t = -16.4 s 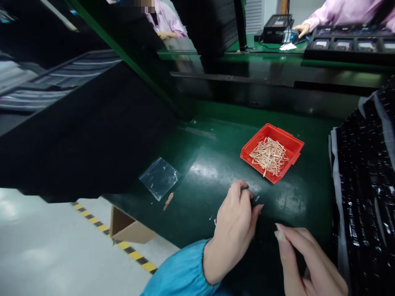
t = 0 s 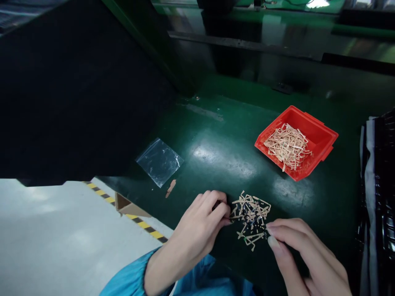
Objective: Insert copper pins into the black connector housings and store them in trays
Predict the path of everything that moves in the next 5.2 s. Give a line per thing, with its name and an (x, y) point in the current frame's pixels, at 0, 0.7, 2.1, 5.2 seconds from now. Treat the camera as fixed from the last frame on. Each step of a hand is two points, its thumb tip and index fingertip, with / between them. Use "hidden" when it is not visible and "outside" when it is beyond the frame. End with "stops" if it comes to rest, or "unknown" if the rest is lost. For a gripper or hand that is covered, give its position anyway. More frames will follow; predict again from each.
bent copper pin: (235, 217) (253, 203) (260, 199) hidden
left hand: (224, 211)/(228, 219) (261, 206)/(260, 212) (274, 201)/(269, 214) (231, 199)/(236, 204)
right hand: (277, 237)/(268, 238) (266, 239)/(258, 237) (273, 231)/(264, 236) unknown

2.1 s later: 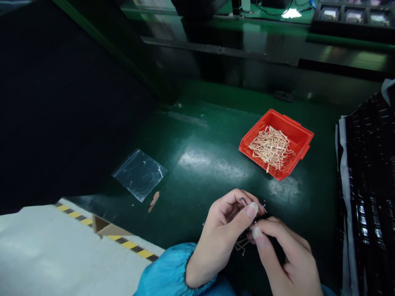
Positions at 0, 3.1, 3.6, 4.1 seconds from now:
bent copper pin: hidden (230, 207) (226, 205) (236, 191)
left hand: (257, 202)/(254, 216) (219, 205)/(223, 210) (214, 199)/(217, 211) (215, 190)/(215, 182)

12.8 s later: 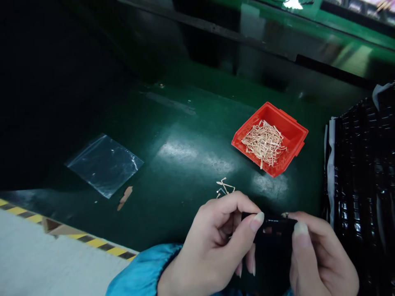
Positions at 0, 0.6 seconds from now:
left hand: (265, 213)/(261, 232) (264, 223)/(270, 236)

